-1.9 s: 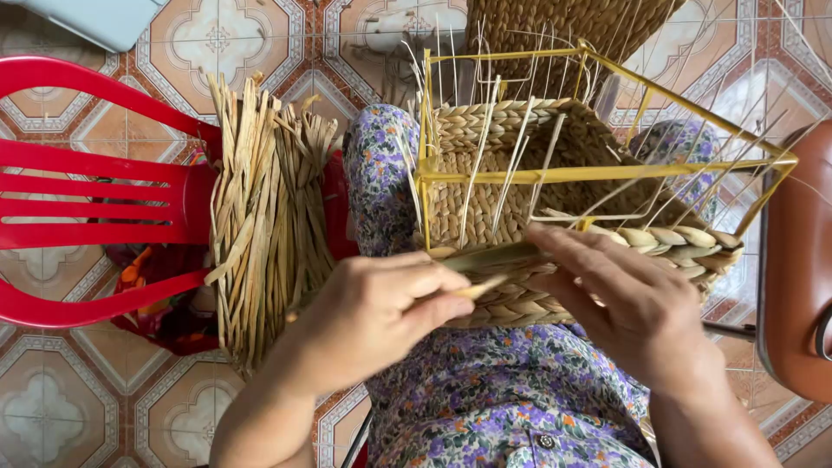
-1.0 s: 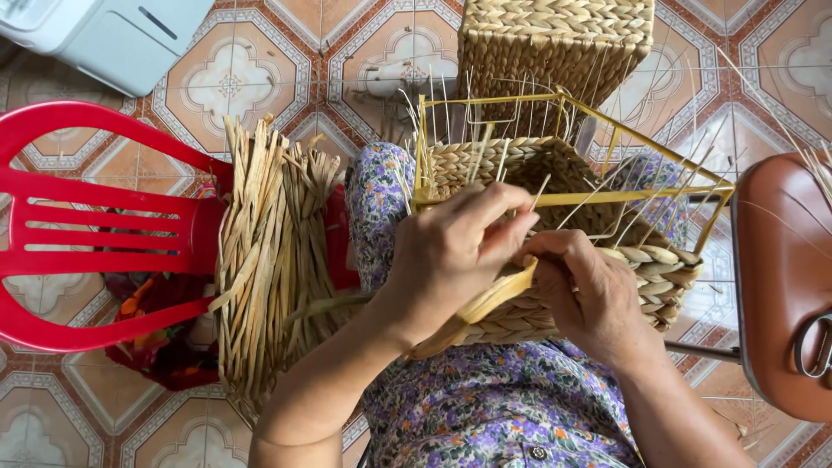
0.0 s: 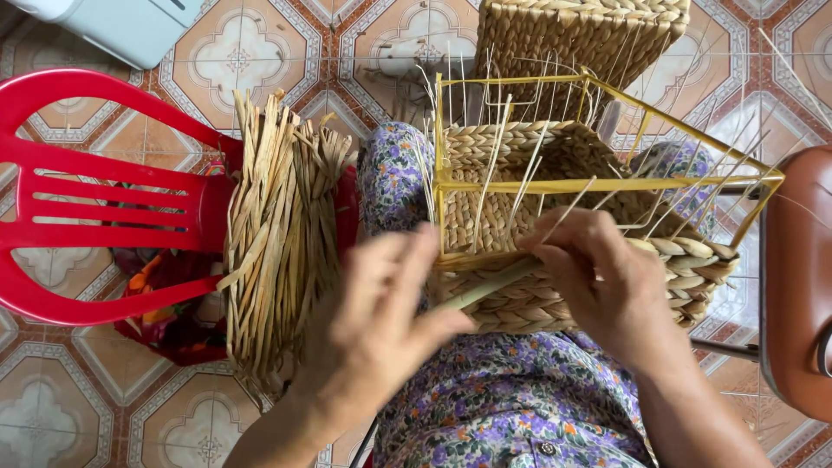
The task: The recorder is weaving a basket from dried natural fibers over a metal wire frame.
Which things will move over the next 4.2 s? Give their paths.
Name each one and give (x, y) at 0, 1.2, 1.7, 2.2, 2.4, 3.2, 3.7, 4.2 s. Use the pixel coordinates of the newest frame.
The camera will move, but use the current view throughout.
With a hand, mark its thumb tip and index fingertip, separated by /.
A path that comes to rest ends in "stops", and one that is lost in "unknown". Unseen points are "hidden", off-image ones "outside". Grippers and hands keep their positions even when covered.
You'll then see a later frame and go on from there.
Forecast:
partly woven basket on yellow wire frame: (572, 208) (582, 209) (581, 208) (567, 208) (571, 210) (570, 209) (536, 226) (537, 227)
yellow-green dried fiber strand: (481, 289) (307, 259) (338, 270) (399, 277) (400, 280) (403, 294) (405, 304) (377, 320)
left hand: (424, 269)/(410, 228) (500, 293)/(508, 280) (459, 296)/(433, 255) (406, 325)/(403, 319) (354, 271)/(399, 282) (417, 301)/(425, 222) (373, 247)/(380, 225) (280, 229)/(269, 230)
right hand: (543, 248)/(554, 236) (509, 252)/(509, 240) (516, 246)/(527, 247) (488, 291)/(479, 252) (492, 267)/(490, 245) (491, 247)/(475, 233) (501, 249)/(507, 239) (527, 240)/(522, 239)

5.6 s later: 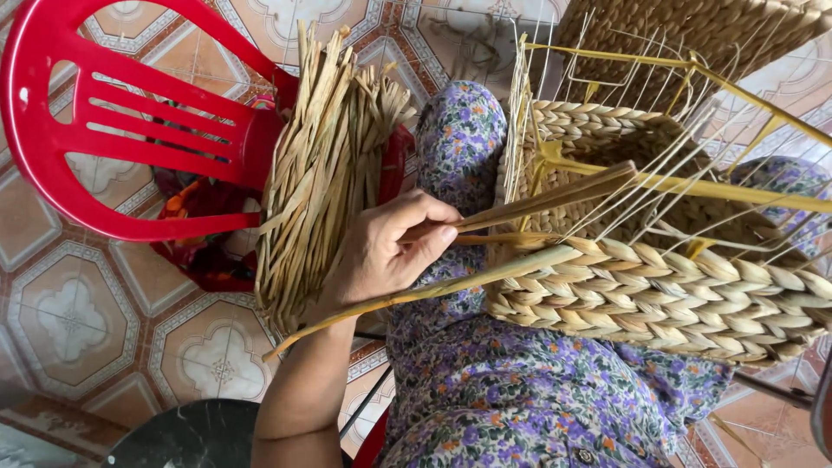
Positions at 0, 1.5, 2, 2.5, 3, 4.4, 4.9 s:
partly woven basket on yellow wire frame: (643, 227) (663, 216) (671, 212) (667, 216) (664, 213) (659, 216) (654, 219)
yellow-green dried fiber strand: (422, 292) (457, 322) (514, 286) (423, 225) (680, 70) (415, 177) (389, 195)
long tan dried fiber strand: (520, 208) (388, 245) (372, 260) (434, 260) (459, 270) (489, 250) (496, 228)
left hand: (451, 230)/(452, 223) (539, 254)/(538, 220) (525, 312)/(537, 228) (435, 195)/(479, 211) (498, 199)/(525, 169) (481, 267)/(472, 237) (488, 263)/(487, 215)

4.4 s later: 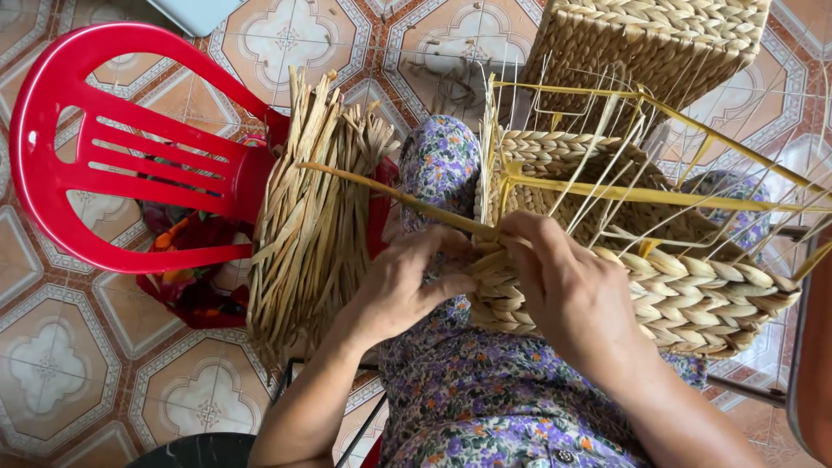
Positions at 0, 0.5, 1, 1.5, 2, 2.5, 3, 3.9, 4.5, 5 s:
partly woven basket on yellow wire frame: (624, 227) (620, 231) (645, 234) (602, 230) (563, 201) (558, 201) (569, 187) (558, 186) (574, 180) (566, 182)
yellow-green dried fiber strand: (403, 198) (380, 215) (459, 240) (541, 265) (673, 286) (666, 328) (654, 314) (651, 325) (657, 334) (680, 266)
long tan dried fiber strand: (474, 264) (479, 243) (478, 218) (547, 201) (547, 238) (581, 264) (624, 237) (655, 164) (560, 199) (533, 248)
left hand: (467, 280)/(458, 252) (474, 276)/(471, 232) (493, 239)/(486, 231) (422, 141)/(412, 132) (401, 171)/(375, 155) (416, 203)/(392, 178) (579, 226)/(589, 166) (713, 220)/(714, 204) (670, 214)/(674, 193) (687, 274)/(682, 217)
right hand: (517, 247)/(518, 225) (518, 251)/(516, 233) (512, 242)/(526, 234) (787, 239)/(807, 246) (773, 213)/(774, 210) (745, 241)/(744, 221) (735, 235)/(741, 209) (730, 226)/(740, 216) (715, 226)/(717, 214) (747, 217)/(757, 204)

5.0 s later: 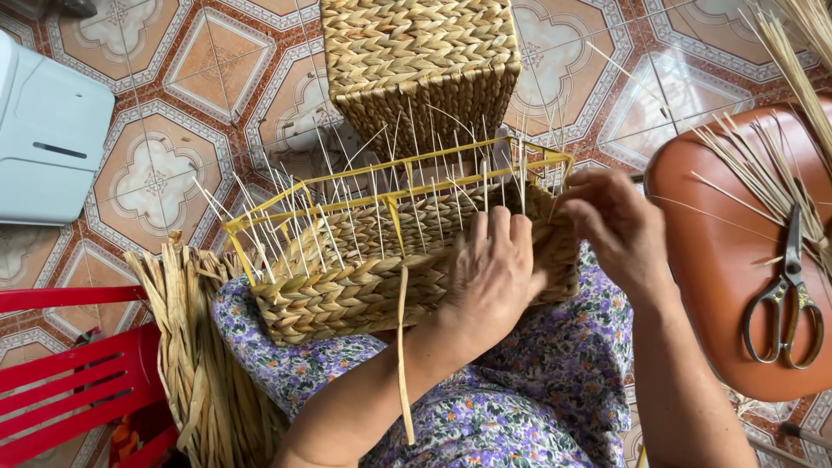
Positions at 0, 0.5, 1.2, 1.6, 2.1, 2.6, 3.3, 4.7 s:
yellow-green dried fiber strand: (527, 285) (507, 214) (540, 141) (405, 250) (403, 274) (487, 236) hidden (458, 200)
long tan dried fiber strand: (400, 325) (366, 332) (433, 365) (464, 330) (436, 291) (405, 248) (446, 302) (313, 306)
left hand: (547, 278)/(515, 232) (529, 240)/(517, 224) (558, 256)/(556, 240) (481, 243)/(485, 230) (483, 262)/(504, 221) (426, 203)/(466, 226) (519, 253)/(519, 248) (489, 254)/(469, 245)
right hand: (567, 207)/(570, 191) (530, 229)/(532, 210) (545, 219)/(545, 211) (532, 231)/(533, 221) (562, 211)/(557, 197) (513, 233)/(512, 217) (515, 226)/(510, 215) (502, 233)/(504, 217)

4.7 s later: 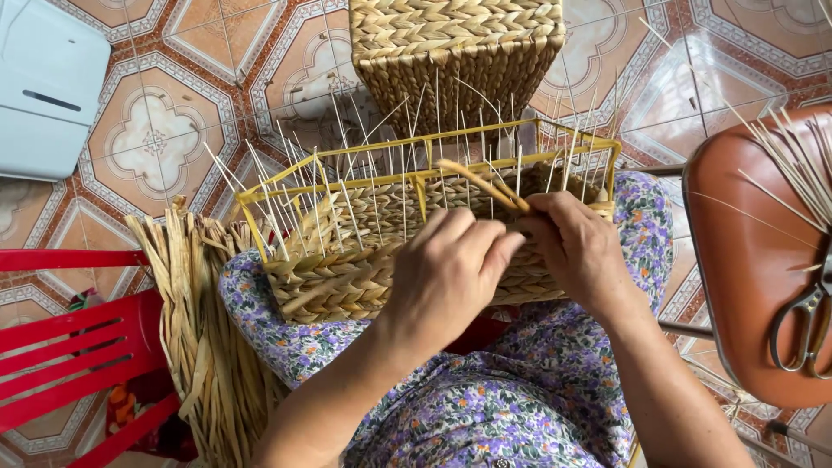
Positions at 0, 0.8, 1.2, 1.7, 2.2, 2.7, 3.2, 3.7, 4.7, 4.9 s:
partly woven basket on yellow wire frame: (432, 227) (436, 228) (438, 228) (437, 228) (438, 227) (440, 224) (442, 224) (443, 226) (460, 224) (466, 220)
yellow-green dried fiber strand: (484, 185) (500, 224) (471, 239) (436, 256) (446, 261) (455, 266) (465, 231) (475, 195) hidden hidden
long tan dried fiber strand: (331, 286) (506, 268) (505, 270) (463, 226) (553, 95) (461, 229) hidden hidden (470, 302) (491, 279)
left hand: (519, 242)/(498, 232) (492, 236)/(490, 198) (495, 253)/(479, 218) (423, 226)/(437, 231) (498, 209)/(504, 192) (442, 235)/(435, 230) (460, 244)/(461, 227) (475, 221)/(467, 210) (449, 238)/(445, 236) (344, 270)/(333, 249)
right hand: (527, 222)/(531, 205) (527, 225)/(518, 205) (530, 209)/(533, 200) (499, 232)/(496, 214) (516, 214)/(515, 202) (499, 218)/(500, 211) (518, 216)/(514, 202) (494, 215)/(498, 203) (499, 214)/(505, 199) (561, 219)/(561, 207)

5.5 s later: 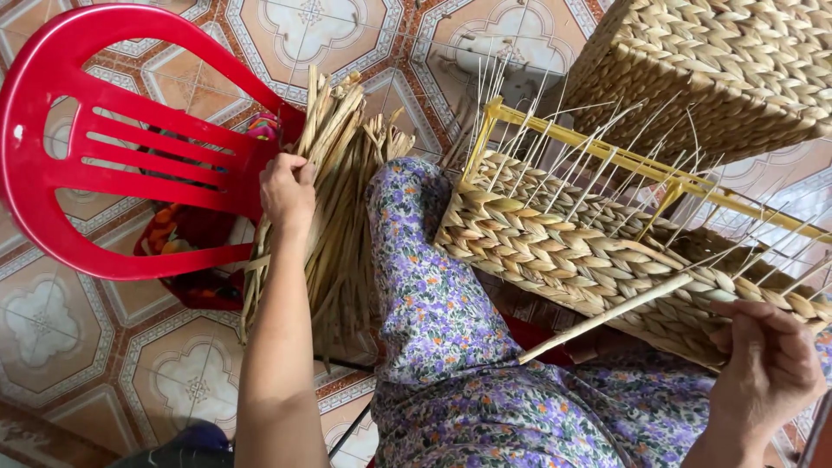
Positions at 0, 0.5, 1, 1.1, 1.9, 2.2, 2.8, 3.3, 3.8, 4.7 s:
partly woven basket on yellow wire frame: (630, 247) (646, 245) (646, 245) (646, 245) (649, 243) (639, 242) (633, 244) (635, 248) (639, 247) (646, 246)
long tan dried fiber strand: (605, 316) (605, 316) (605, 316) (605, 316) (553, 334) (538, 339) (591, 255) (639, 179) (564, 218) (563, 172)
brownish dried fiber strand: (306, 162) (489, 214) (508, 268) (509, 265) (512, 228) (490, 235) (460, 246) (441, 256) (448, 269) (459, 269)
left hand: (310, 165)/(299, 163) (424, 211)/(416, 201) (619, 354)/(651, 320) (623, 341)/(644, 313) (685, 284)/(690, 271) (665, 283)/(663, 269) (633, 265)/(647, 255) (665, 239)/(670, 230) (644, 252)/(642, 236) (685, 251)/(675, 236)
right hand: (746, 319)/(743, 316) (747, 344)/(762, 321) (644, 353)/(655, 347) (670, 346)/(673, 333) (695, 320)/(711, 320) (705, 303)/(719, 300) (730, 276)/(731, 265) (674, 260)/(683, 252) (666, 261)/(668, 243) (673, 257)/(686, 241)

